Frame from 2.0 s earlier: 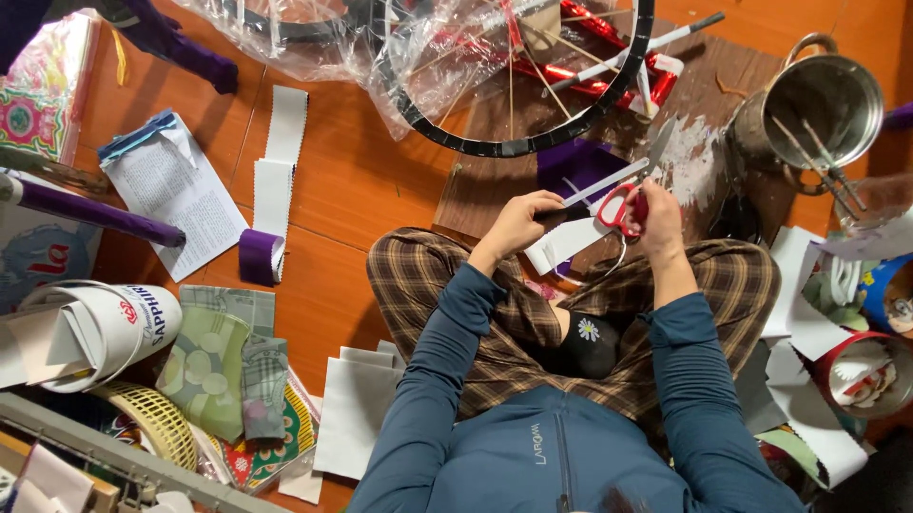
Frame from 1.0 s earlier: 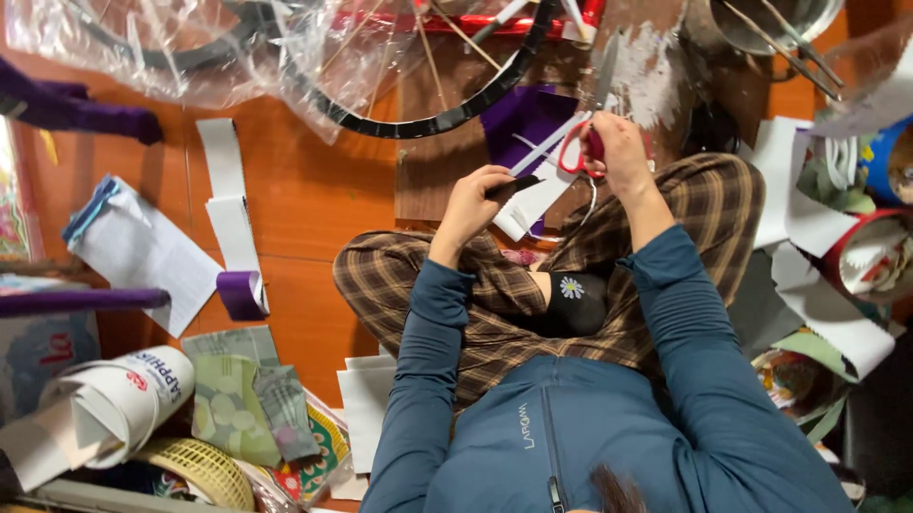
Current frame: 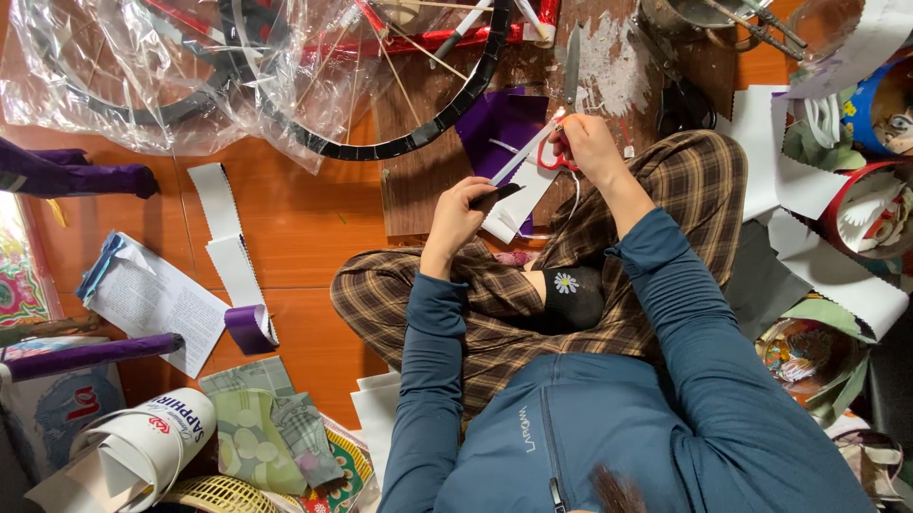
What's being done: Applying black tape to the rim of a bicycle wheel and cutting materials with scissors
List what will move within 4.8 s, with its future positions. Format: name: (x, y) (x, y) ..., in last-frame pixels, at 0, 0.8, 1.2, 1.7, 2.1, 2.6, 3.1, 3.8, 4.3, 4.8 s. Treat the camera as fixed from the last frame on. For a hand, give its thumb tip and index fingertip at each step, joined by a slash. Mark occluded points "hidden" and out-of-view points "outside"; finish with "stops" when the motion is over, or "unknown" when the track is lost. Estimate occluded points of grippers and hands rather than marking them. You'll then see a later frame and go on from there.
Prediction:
black paper strip: (495, 195) (495, 196) (495, 196) (495, 196) (496, 196) (497, 196) (497, 197) (496, 192) (489, 173) (442, 178)
translucent hot glue stick: (526, 148) (524, 150) (524, 152) (523, 152) (525, 152) (525, 154) (525, 154) (522, 150) (512, 125) (485, 117)
pink lighter: (561, 141) (557, 145) (557, 145) (556, 145) (562, 142) (559, 145) (560, 148) (578, 130) (592, 115) (592, 115)
left hand: (483, 208)/(499, 192) (475, 214)/(498, 192) (476, 215)/(499, 193) (475, 214)/(498, 193) (476, 214)/(499, 193) (477, 214)/(500, 193) (477, 214)/(500, 194) (475, 214)/(498, 190) (491, 191)/(493, 176) (440, 165)/(441, 173)
right hand: (565, 120)/(549, 138) (562, 126)/(546, 142) (560, 124)/(545, 141) (561, 126)/(546, 143) (564, 125)/(551, 143) (563, 125)/(549, 141) (564, 124)/(549, 140) (589, 102)/(577, 111) (508, 140)/(499, 126) (502, 138)/(486, 123)

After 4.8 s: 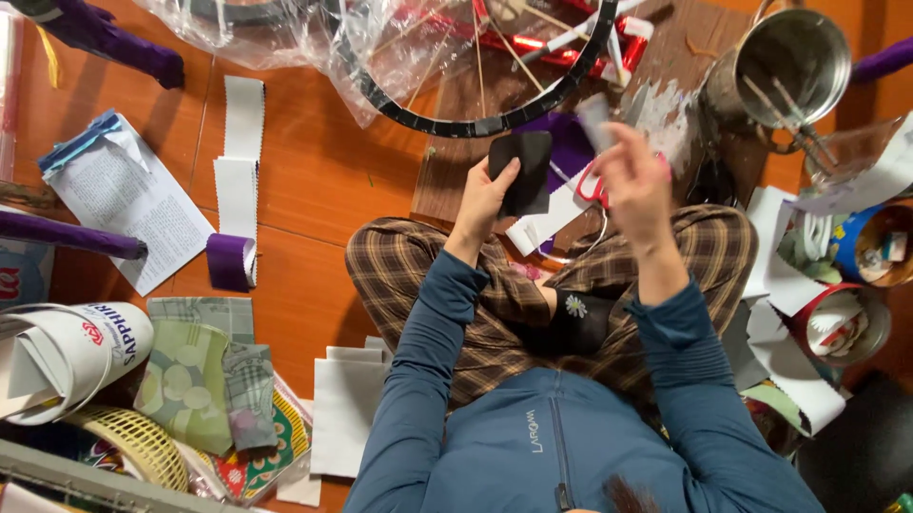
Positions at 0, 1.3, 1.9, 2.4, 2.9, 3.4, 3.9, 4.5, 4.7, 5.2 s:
black paper strip: (521, 171) (521, 180) (520, 171) (523, 176) (514, 172) (527, 162) (533, 186) (546, 190) (548, 189) (556, 184)
translucent hot glue stick: (596, 125) (631, 188) (569, 136) (639, 195) (602, 180) (597, 193) (612, 197) (621, 202) (622, 197) (626, 187)
left hand: (524, 158)/(521, 166) (518, 155)/(521, 138) (510, 148)/(511, 135) (513, 150)/(515, 136) (499, 148)/(497, 142) (498, 152)/(496, 139) (495, 168)/(502, 153) (496, 189)/(508, 187) (498, 191)/(508, 191) (523, 197)/(520, 184)
right hand: (605, 149)/(596, 131) (577, 149)/(556, 144) (585, 147)/(579, 136) (574, 156)/(567, 151) (563, 165)/(566, 150) (555, 169)/(563, 159) (577, 170)/(575, 157) (588, 175)/(582, 182) (590, 177)/(580, 183) (599, 179)/(577, 182)

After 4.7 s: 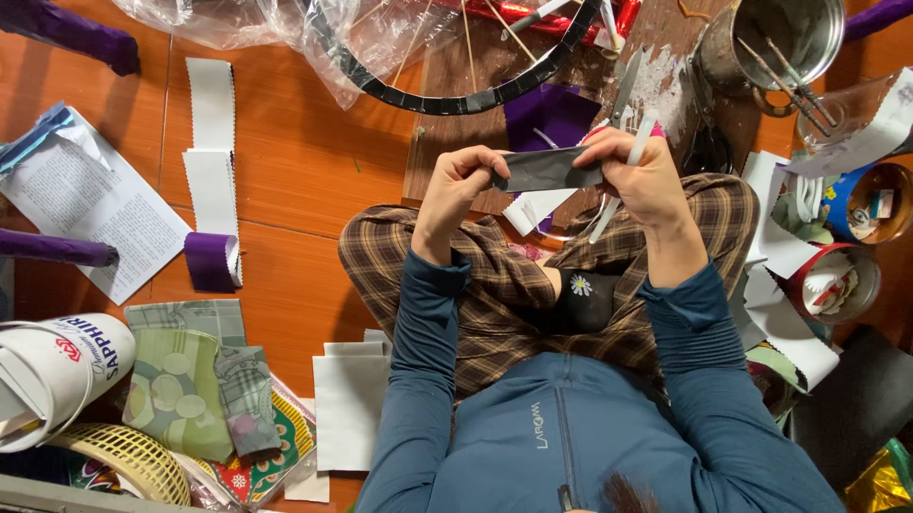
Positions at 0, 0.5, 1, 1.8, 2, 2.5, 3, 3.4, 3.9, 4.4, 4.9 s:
black paper strip: (548, 170) (555, 164) (542, 173) (531, 189) (522, 176) (513, 180) (511, 153) (519, 180) (519, 195) (523, 195) (516, 199)
translucent hot glue stick: (625, 177) (628, 166) (582, 154) (570, 166) (607, 146) (552, 178) (605, 100) (639, 84) (630, 141) stops
left hand: (496, 173)/(508, 173) (521, 179)/(518, 166) (517, 187)/(524, 168) (512, 174)/(511, 169) (504, 165)/(503, 160) (515, 172)/(515, 165) (489, 162)/(496, 149) (491, 180)/(503, 172) (493, 182)/(498, 173) (474, 144)/(469, 158) (476, 146)/(468, 157)
right hand: (590, 156)/(581, 163) (599, 159)/(578, 162) (567, 151)/(552, 138) (555, 184)/(555, 177) (580, 167)/(582, 158) (538, 195)/(537, 194) (599, 120)/(594, 111) (628, 98)/(647, 64) (519, 194)/(512, 187) (520, 192)/(517, 189) (511, 197)/(509, 192)

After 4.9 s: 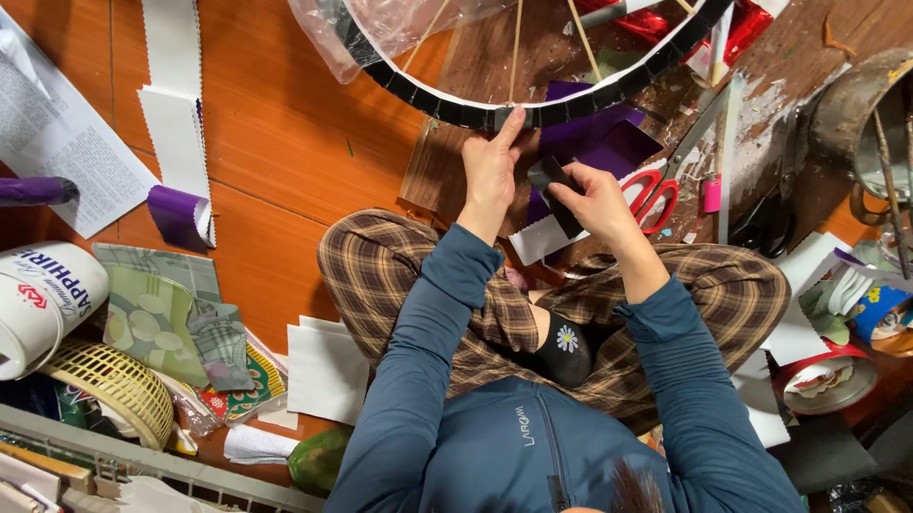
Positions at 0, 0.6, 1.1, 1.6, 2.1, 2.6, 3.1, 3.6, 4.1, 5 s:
black paper strip: (556, 195) (541, 172) (531, 158) (532, 144) (541, 124) (537, 123) (529, 100) stops
left hand: (525, 112)/(511, 114) (508, 108)/(506, 112) (526, 109)/(518, 108) (533, 110)/(516, 109) (536, 108)/(518, 109) (539, 111)/(517, 114) (523, 117)/(519, 115) (515, 119)/(507, 104) (520, 122)/(500, 99) (526, 115)/(505, 93)
right hand: (552, 191)/(551, 182) (538, 160)/(537, 167) (536, 135)/(532, 151) (523, 147)/(528, 150) (523, 138)/(524, 142) (531, 132)/(528, 124) (547, 139)/(579, 95) (542, 127)/(584, 89) (543, 121)/(579, 89) (545, 136)/(544, 102)

